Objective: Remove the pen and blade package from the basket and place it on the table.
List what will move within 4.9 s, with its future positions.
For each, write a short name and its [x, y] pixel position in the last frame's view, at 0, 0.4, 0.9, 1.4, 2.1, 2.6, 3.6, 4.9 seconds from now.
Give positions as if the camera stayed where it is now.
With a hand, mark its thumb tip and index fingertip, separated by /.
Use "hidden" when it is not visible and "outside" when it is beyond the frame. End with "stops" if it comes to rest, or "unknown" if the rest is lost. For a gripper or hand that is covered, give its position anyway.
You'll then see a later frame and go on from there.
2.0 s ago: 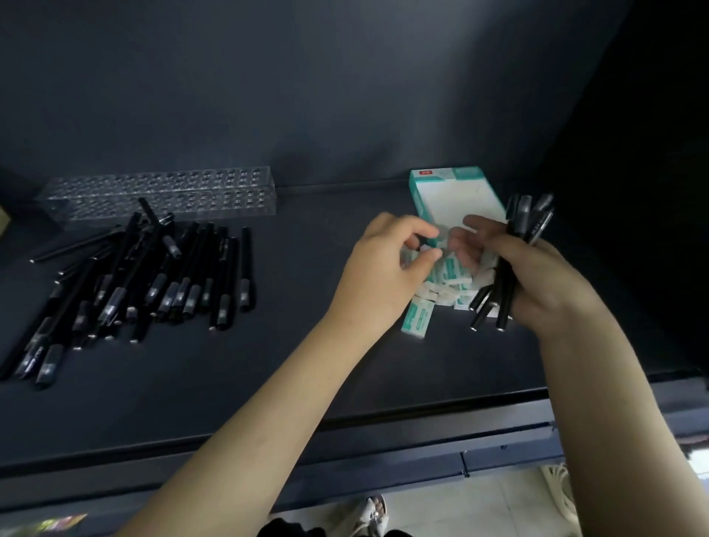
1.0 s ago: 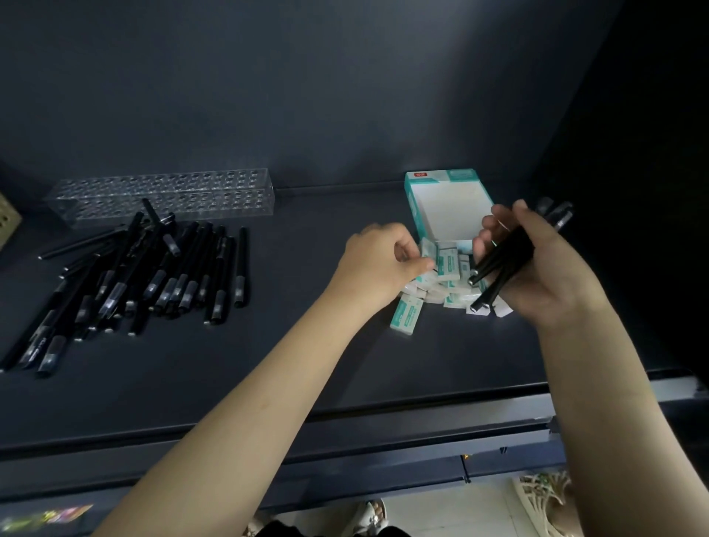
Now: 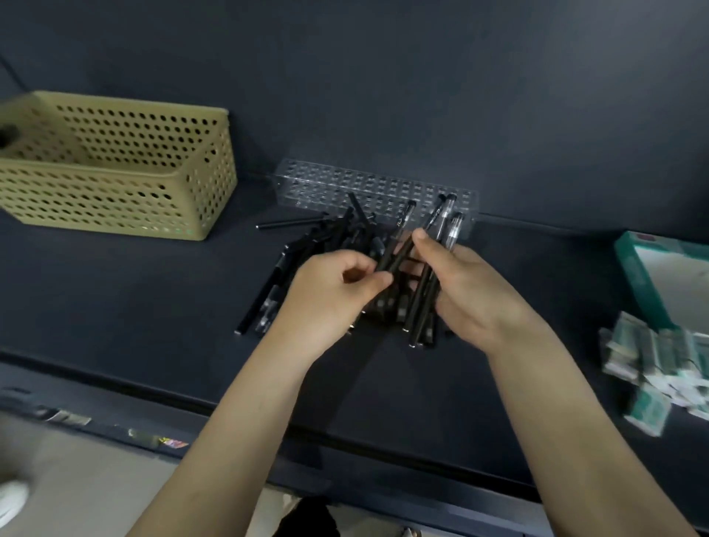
yellow perforated basket: [116, 166] [116, 166] [116, 166] [116, 166] [116, 166] [120, 165] [87, 150] [99, 163]
bunch of black pens: [427, 271] [398, 257] [381, 276] hidden hidden hidden hidden hidden
bunch of black pens: hidden hidden hidden hidden hidden [128, 175] [96, 183] [126, 83]
teal and white blade packages: hidden hidden hidden hidden hidden [111, 197] [83, 204] [116, 77]
left hand: [391, 272]/[387, 280] [296, 237]/[292, 226] [299, 239]/[304, 228] [315, 260]/[300, 229] [63, 94]/[85, 96] [43, 131]/[36, 91] outside/[1, 107] [12, 52]/[39, 57]
right hand: [409, 230]/[386, 244] [369, 239]/[390, 246] [367, 250]/[376, 242] [355, 261]/[369, 264] [151, 112]/[159, 101] [110, 164]/[159, 153] [53, 210]/[98, 194] [101, 56]/[98, 73]

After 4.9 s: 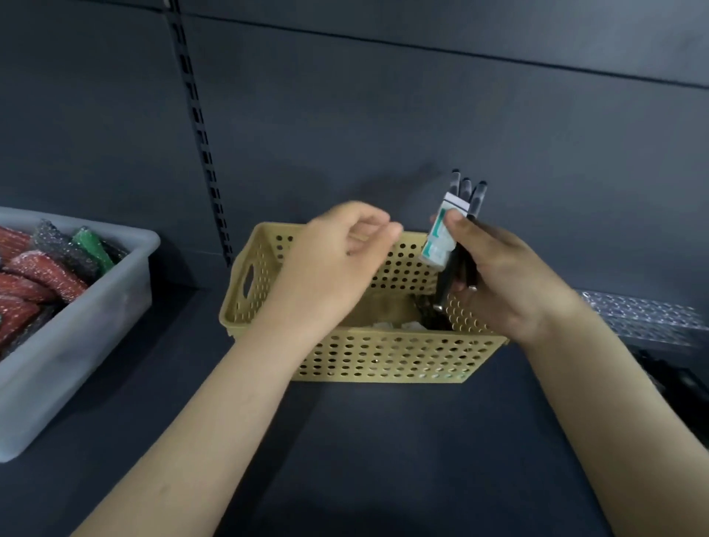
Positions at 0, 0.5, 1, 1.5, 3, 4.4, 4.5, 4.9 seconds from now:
bunch of black pens: [459, 238] [650, 319] outside [687, 406] hidden hidden hidden hidden
teal and white blade packages: [444, 230] [628, 313] [688, 383] [622, 368] outside hidden hidden hidden
left hand: [397, 223]/[393, 220] [646, 324]/[619, 323] outside/[693, 393] [639, 378]/[623, 375] outside outside outside [382, 265]/[371, 245]
right hand: [450, 215]/[426, 227] [655, 300]/[587, 299] outside/[704, 378] [652, 379]/[644, 381] outside outside outside [473, 289]/[465, 267]

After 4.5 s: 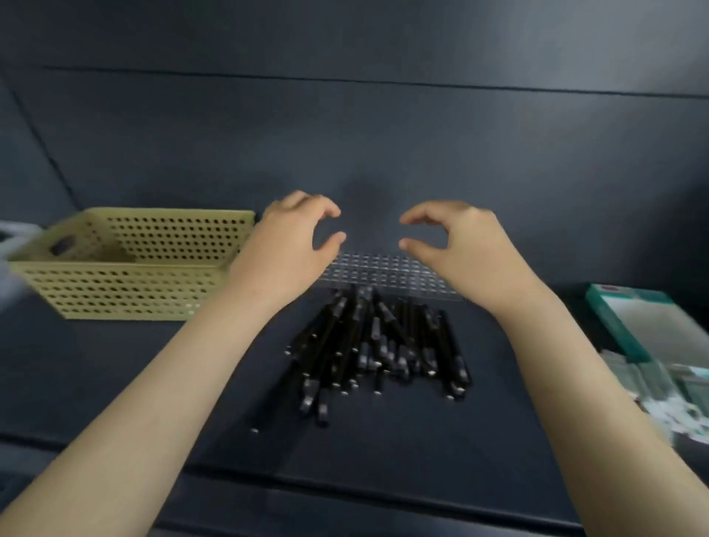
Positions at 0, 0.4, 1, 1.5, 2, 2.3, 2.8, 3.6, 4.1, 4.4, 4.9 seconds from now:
yellow perforated basket: [138, 264] [138, 264] [151, 254] [148, 261] [148, 257] [151, 255] [147, 251] [145, 264] stops
bunch of black pens: hidden hidden [204, 251] [188, 261] [170, 275] [165, 276] [172, 248] [209, 192] [494, 298] [687, 392] outside
pair of black pens: hidden hidden [128, 290] [128, 290] [122, 291] [124, 298] [122, 276] [113, 178] [360, 246] [502, 341] [565, 371]
teal and white blade package: hidden hidden hidden hidden hidden hidden hidden [184, 208] [405, 280] [525, 363] [567, 389]
teal and white blade package: hidden hidden [41, 258] [41, 258] [41, 258] [41, 258] [75, 251] [112, 176] [431, 274] [629, 384] [658, 411]
left hand: [342, 232]/[336, 213] [123, 220]/[128, 209] [128, 265]/[127, 233] [121, 288]/[104, 235] [120, 305]/[133, 283] [124, 305]/[133, 292] [122, 284]/[116, 290] [125, 177]/[137, 194] [378, 255]/[380, 280] [523, 348]/[529, 367] [590, 385]/[585, 395]
right hand: [400, 241]/[397, 223] [183, 232]/[188, 219] [175, 261]/[205, 238] [155, 282]/[197, 254] [148, 288]/[182, 281] [142, 290]/[173, 290] [166, 257]/[172, 261] [192, 180]/[201, 192] [460, 276]/[465, 286] [637, 375]/[640, 383] [657, 402]/[679, 411]

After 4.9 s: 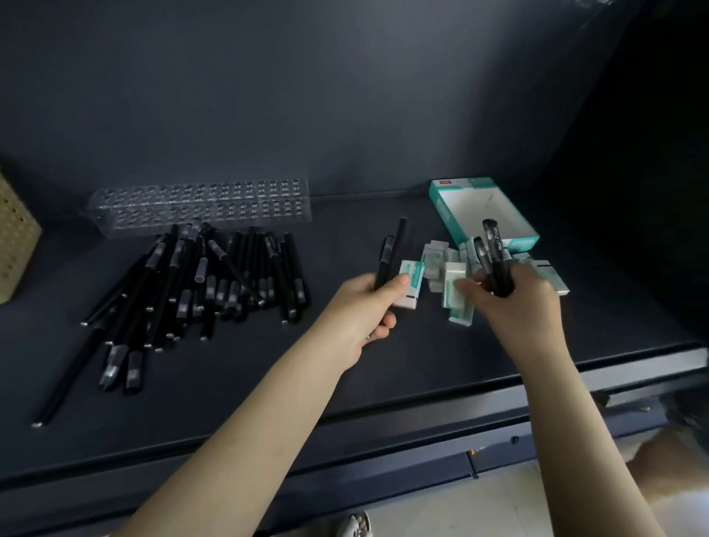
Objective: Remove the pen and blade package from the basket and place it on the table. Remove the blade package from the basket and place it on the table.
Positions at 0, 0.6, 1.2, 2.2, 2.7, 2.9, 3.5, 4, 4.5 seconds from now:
yellow perforated basket: [13, 238] [13, 238] [13, 238] [13, 238] [13, 238] [13, 238] [13, 238] outside outside
bunch of black pens: [496, 266] [524, 275] [521, 236] [241, 262] [241, 264] hidden hidden hidden hidden
pair of black pens: [387, 269] [440, 260] [394, 246] [159, 258] [154, 266] hidden hidden hidden hidden
teal and white blade package: [409, 283] [406, 277] [402, 270] stops
teal and white blade package: [454, 286] [470, 281] [484, 253] hidden hidden hidden hidden hidden hidden
left hand: [406, 277]/[407, 286] [445, 269]/[450, 285] [393, 262]/[409, 256] [164, 253]/[154, 237] [131, 242]/[126, 226] outside outside outside outside
right hand: [461, 277]/[477, 281] [487, 268]/[487, 268] [495, 246]/[506, 252] [222, 254]/[246, 230] [214, 226]/[222, 211] [90, 198]/[93, 179] outside outside outside

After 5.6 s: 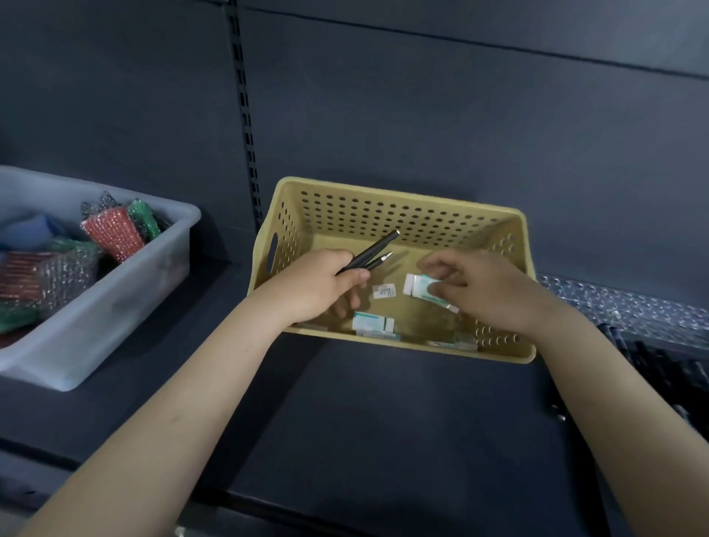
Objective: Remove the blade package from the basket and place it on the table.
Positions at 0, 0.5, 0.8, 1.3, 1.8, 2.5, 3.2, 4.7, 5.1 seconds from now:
yellow perforated basket: [393, 269] [364, 278] [364, 278] [364, 278] [364, 278] [364, 278] [364, 278] [407, 293] [410, 292]
pair of black pens: [360, 261] [397, 199] [566, 201] outside outside [707, 401] [707, 401] hidden hidden
teal and white blade package: [431, 291] [503, 218] [706, 222] outside outside outside hidden hidden hidden
teal and white blade packages: [454, 344] hidden hidden hidden hidden hidden hidden hidden [436, 331]
left hand: [367, 267]/[363, 285] [414, 184]/[418, 208] [596, 167]/[599, 201] outside outside outside [597, 256]/[585, 228] [357, 343]/[359, 311] [366, 343]/[361, 316]
right hand: [427, 282]/[413, 264] [512, 207]/[509, 192] outside outside outside outside outside [414, 339]/[418, 296] [415, 343]/[422, 304]

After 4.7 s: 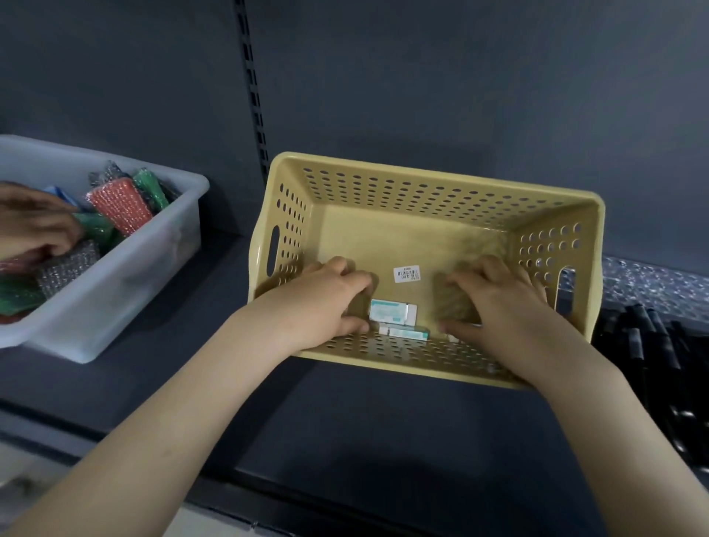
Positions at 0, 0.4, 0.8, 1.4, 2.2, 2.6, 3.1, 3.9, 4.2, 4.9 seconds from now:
yellow perforated basket: [427, 269] [430, 268] [432, 268] [436, 277] [447, 270] [455, 268] [449, 255] [423, 260] stops
teal and white blade packages: [395, 319] [395, 319] [395, 319] [417, 335] [426, 325] [429, 317] [411, 294] [392, 195] [436, 157] outside
teal and white blade packages: hidden [459, 312] [455, 318] [460, 320] [464, 320] [466, 314] [467, 304] [467, 213] [537, 185] outside
left hand: [373, 323]/[375, 289] [382, 323]/[377, 294] [393, 331]/[394, 288] [425, 333]/[405, 322] [420, 327]/[417, 315] [433, 324]/[424, 309] [418, 301]/[407, 297] [401, 201]/[394, 210] [442, 151]/[439, 166] outside
right hand: [434, 319]/[440, 273] [435, 324]/[444, 282] [438, 340]/[435, 303] [452, 340]/[441, 308] [457, 326]/[442, 292] [460, 319]/[445, 289] [458, 302]/[445, 276] [456, 208]/[454, 187] [542, 162]/[523, 164] outside

